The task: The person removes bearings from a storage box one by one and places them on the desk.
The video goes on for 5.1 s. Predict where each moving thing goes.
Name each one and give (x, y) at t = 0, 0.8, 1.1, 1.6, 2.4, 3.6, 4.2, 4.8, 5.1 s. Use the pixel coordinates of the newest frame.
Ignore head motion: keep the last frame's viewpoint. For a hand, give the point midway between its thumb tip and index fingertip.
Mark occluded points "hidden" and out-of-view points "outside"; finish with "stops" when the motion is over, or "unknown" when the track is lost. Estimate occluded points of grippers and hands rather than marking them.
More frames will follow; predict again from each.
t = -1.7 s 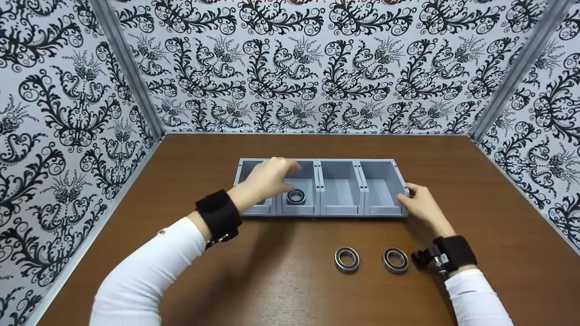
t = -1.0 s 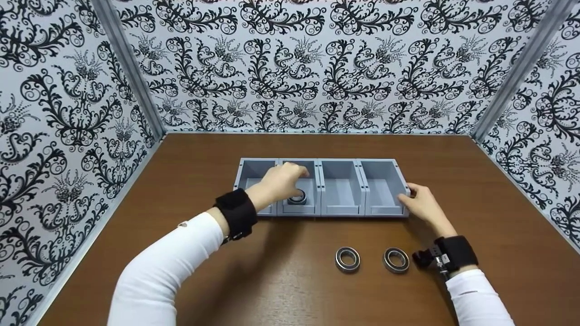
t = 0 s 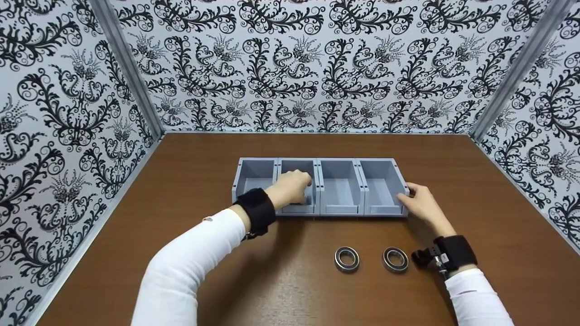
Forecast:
metal ball bearing: hidden hidden hidden hidden (305, 196) (306, 193) (306, 187) (307, 181) (306, 179)

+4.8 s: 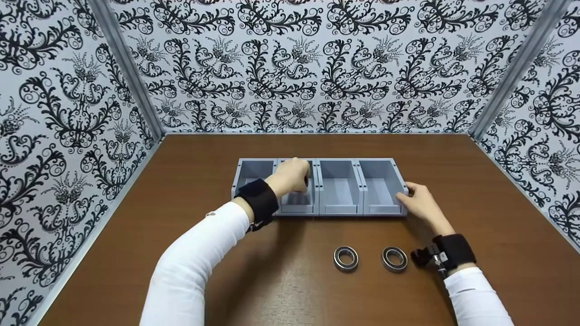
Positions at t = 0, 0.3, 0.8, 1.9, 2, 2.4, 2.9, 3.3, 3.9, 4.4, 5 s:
metal ball bearing: (305, 181) (305, 179) (305, 174) (301, 173) (301, 173) (301, 175) (302, 181) (303, 187) (302, 195) (302, 201) (303, 210)
left hand: (304, 189) (306, 187) (305, 183) (304, 180) (304, 180) (304, 183) (305, 188) (306, 194) (303, 203) (305, 208) (306, 218)

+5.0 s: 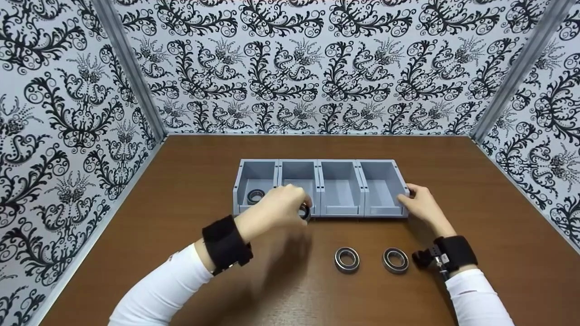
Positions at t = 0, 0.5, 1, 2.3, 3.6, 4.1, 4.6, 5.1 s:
metal ball bearing: (304, 211) (303, 218) (306, 226) (306, 244) (306, 255) stops
left hand: (307, 218) (306, 228) (309, 235) (308, 253) (307, 263) stops

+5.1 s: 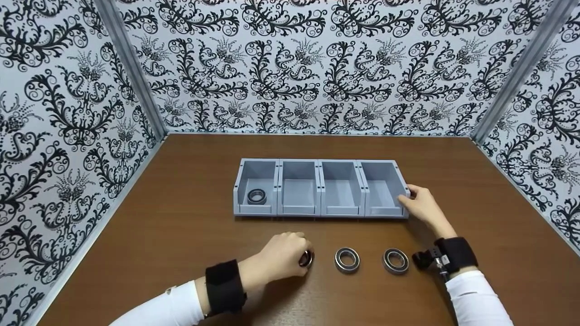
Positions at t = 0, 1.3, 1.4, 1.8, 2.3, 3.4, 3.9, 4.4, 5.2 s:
left hand: (306, 266) (306, 266) (306, 266) (305, 266) (307, 262) (291, 233) (281, 215) (271, 203) (268, 194)

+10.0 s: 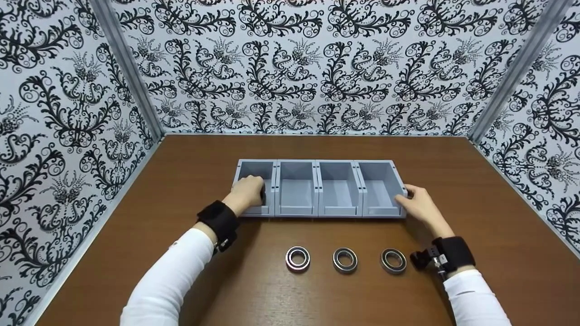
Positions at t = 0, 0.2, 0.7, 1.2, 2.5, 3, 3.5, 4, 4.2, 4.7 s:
metal ball bearing: (263, 195) (263, 195) (262, 192) (261, 191) (261, 185) (261, 182) (261, 180) stops
left hand: (259, 200) (259, 199) (259, 197) (258, 197) (264, 190) (265, 187) stops

